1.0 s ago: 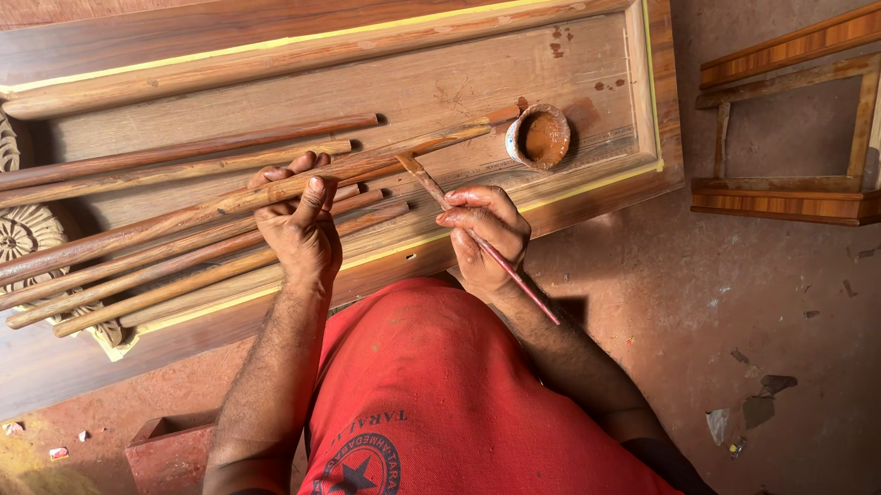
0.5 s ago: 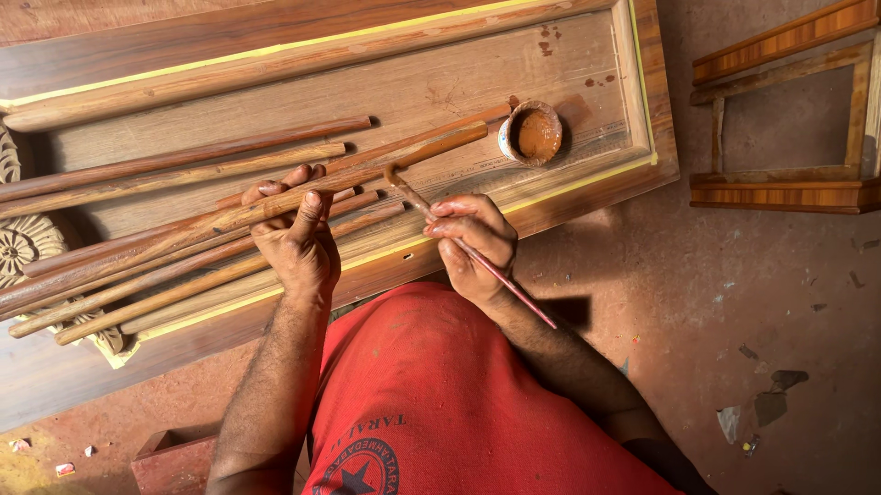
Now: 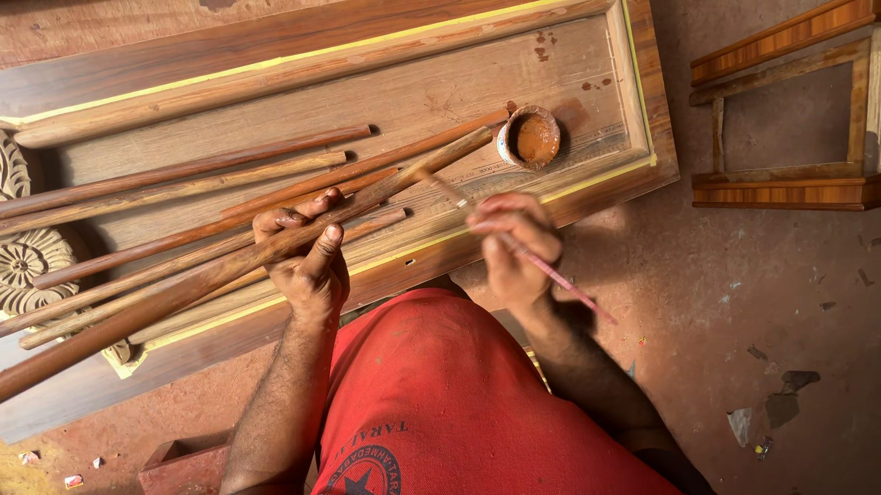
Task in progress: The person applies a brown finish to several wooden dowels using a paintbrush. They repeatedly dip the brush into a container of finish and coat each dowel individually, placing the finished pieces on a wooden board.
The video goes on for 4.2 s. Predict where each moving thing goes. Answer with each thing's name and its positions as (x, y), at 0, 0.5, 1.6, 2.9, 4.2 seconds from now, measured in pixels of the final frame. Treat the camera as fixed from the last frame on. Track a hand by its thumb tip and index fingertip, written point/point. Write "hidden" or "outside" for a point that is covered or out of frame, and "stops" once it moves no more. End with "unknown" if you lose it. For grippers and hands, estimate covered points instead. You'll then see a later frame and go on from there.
thin red-handled paintbrush: (516, 246) (500, 272) (612, 192) (590, 216) (600, 157)
long wooden dowel: (242, 261) (242, 289) (300, 315) (221, 274) (218, 113)
left hand: (336, 229)/(292, 219) (350, 244)/(311, 237) (360, 286)/(338, 288) (361, 224)/(338, 213) (382, 281)/(380, 274)
right hand: (495, 217)/(487, 219) (479, 253)/(472, 252) (564, 186)/(556, 189) (595, 224)/(590, 226) (592, 152)/(591, 144)

